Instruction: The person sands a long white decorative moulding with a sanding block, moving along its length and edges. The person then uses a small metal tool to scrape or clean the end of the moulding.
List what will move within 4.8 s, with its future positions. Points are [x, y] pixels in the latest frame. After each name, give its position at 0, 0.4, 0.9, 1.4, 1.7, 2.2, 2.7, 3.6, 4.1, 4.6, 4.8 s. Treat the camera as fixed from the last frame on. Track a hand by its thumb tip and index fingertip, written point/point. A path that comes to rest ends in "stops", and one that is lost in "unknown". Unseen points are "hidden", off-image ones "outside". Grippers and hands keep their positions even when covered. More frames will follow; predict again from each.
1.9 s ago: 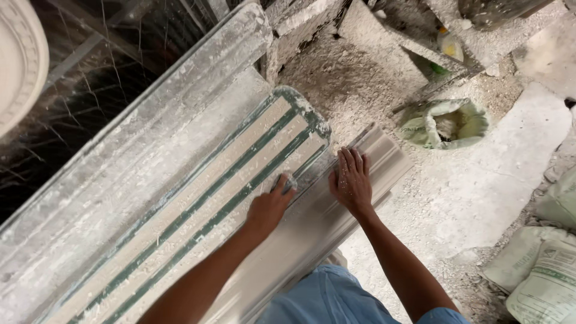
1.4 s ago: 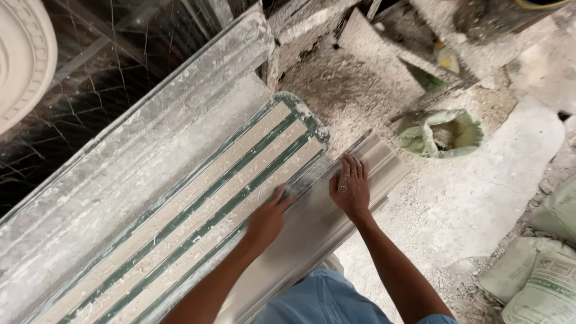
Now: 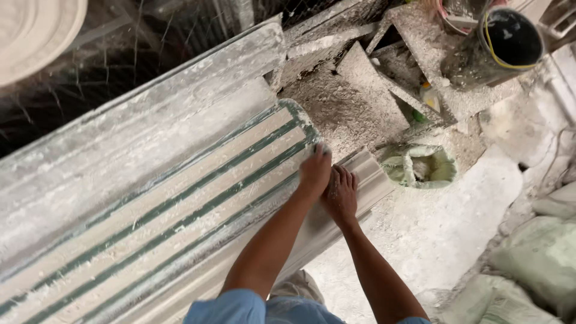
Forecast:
small metal scraper: [319, 150] [211, 303] outside outside outside outside outside outside outside outside outside
long white plaster moulding: [243, 265] [243, 265] [243, 265] [243, 265] [243, 265] [243, 265] outside outside stops
green-striped casting mould: [153, 221] [153, 221] [153, 221] [153, 221] [153, 221] [153, 221] [153, 221] [153, 221] [153, 221] outside outside
left hand: [323, 171]/[325, 159] [217, 300]/[213, 280] outside outside outside outside outside outside outside outside outside
right hand: [333, 185]/[340, 171] [307, 188]/[308, 176] outside outside outside outside outside outside outside outside outside

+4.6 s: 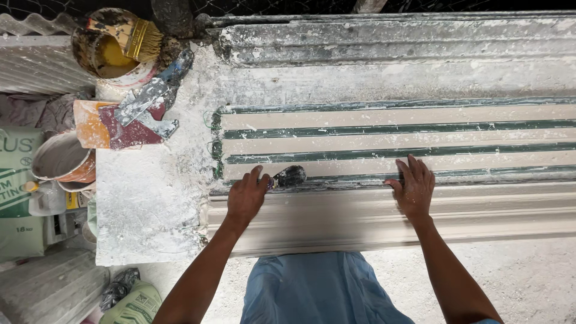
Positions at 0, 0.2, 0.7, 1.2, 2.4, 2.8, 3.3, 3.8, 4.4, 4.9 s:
small metal scraper: [278, 180] [276, 174] [241, 189] [297, 179] [408, 178] [449, 162] [484, 169] [534, 169] outside outside
green-striped casting mould: [396, 141] [393, 140] [467, 112] stops
left hand: [264, 186]/[264, 177] [260, 179]/[261, 171] [222, 192]/[242, 180] [279, 177]/[295, 175] [394, 179]/[406, 176] [431, 158]/[445, 158] [459, 167]/[472, 163] [512, 164]/[520, 162] outside outside
right hand: [386, 176]/[399, 159] [388, 178]/[402, 162] [406, 192]/[415, 179] [422, 202]/[430, 190] [439, 206]/[458, 199] [480, 205]/[489, 197] [525, 200]/[549, 192] [517, 202]/[543, 194] [532, 203]/[553, 194] outside

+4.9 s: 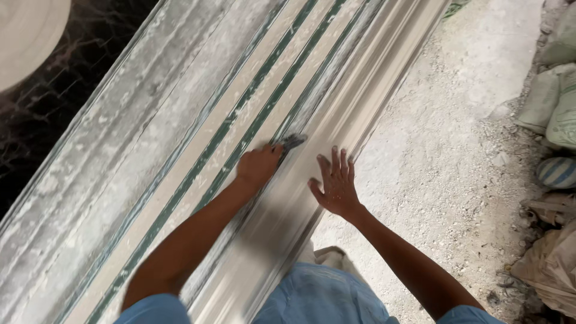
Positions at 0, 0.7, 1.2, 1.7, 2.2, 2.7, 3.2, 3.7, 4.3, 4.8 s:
small metal scraper: [287, 144] [309, 103] [341, 53] [368, 30] outside outside outside outside outside outside
left hand: [268, 163]/[275, 148] [295, 117]/[298, 107] [326, 67]/[330, 58] [353, 41]/[356, 30] outside outside outside outside outside outside
right hand: [306, 193]/[314, 168] [325, 160]/[322, 149] [372, 101]/[389, 64] [398, 90]/[387, 80] [430, 16]/outside [432, 19]/outside [452, 12]/[436, 3] outside outside outside

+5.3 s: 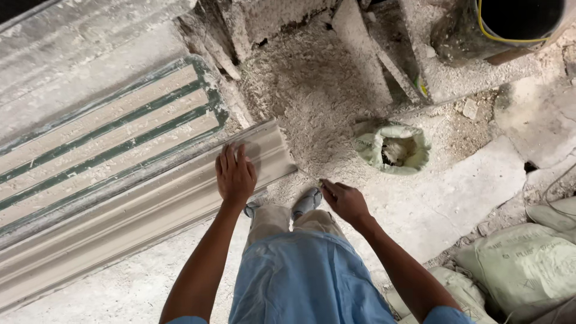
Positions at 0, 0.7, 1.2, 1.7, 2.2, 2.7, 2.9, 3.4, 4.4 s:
small metal scraper: [317, 182] [307, 171] [325, 172] [300, 157] [310, 159] [308, 144] [297, 149] [285, 133] outside
left hand: [248, 163]/[243, 147] [250, 166]/[244, 149] [250, 165]/[243, 148] [253, 166]/[246, 149] [253, 166]/[247, 149] [255, 169]/[247, 151] [254, 169]/[246, 152] [254, 170]/[244, 152] outside/[167, 309]
right hand: [329, 197]/[327, 186] [325, 189]/[325, 179] [322, 180]/[322, 171] [312, 168]/[314, 162] [313, 159]/[315, 153] [304, 153]/[308, 148] [299, 156]/[304, 151] [300, 144]/[308, 142] outside/[167, 320]

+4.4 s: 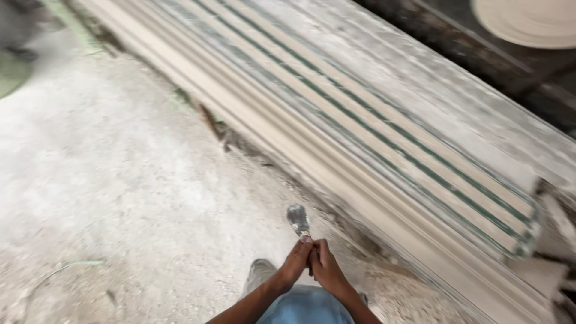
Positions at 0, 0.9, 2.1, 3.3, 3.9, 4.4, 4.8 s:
small metal scraper: [302, 230] [120, 76] outside outside outside outside outside
left hand: [312, 241]/[321, 248] [123, 80]/[142, 91] outside outside outside outside outside
right hand: [315, 255]/[316, 253] [127, 84]/[125, 73] outside outside outside outside outside

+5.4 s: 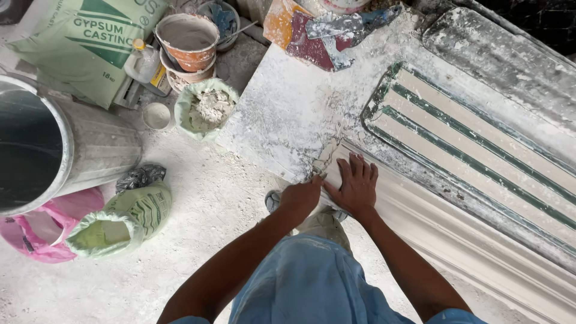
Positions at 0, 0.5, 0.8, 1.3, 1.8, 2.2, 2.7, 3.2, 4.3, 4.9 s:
small metal scraper: [319, 178] [298, 196] [308, 200] [320, 194] [320, 190] [326, 192] [336, 186] [332, 190] [331, 192] [334, 182]
left hand: [313, 192]/[313, 185] [302, 194]/[297, 193] [310, 208]/[303, 201] [310, 208]/[310, 197] [310, 202]/[311, 191] [312, 203]/[318, 190] [324, 199]/[324, 192] [321, 200]/[325, 190] [313, 203]/[330, 188] [323, 198]/[332, 180]
right hand: [322, 184]/[340, 160] [323, 184]/[331, 173] [329, 181]/[325, 184] [341, 180]/[344, 182] [350, 187]/[351, 179] [354, 193]/[355, 188] [351, 190]/[353, 185] [348, 182]/[350, 181] [346, 186]/[347, 187] [347, 181]/[349, 179]

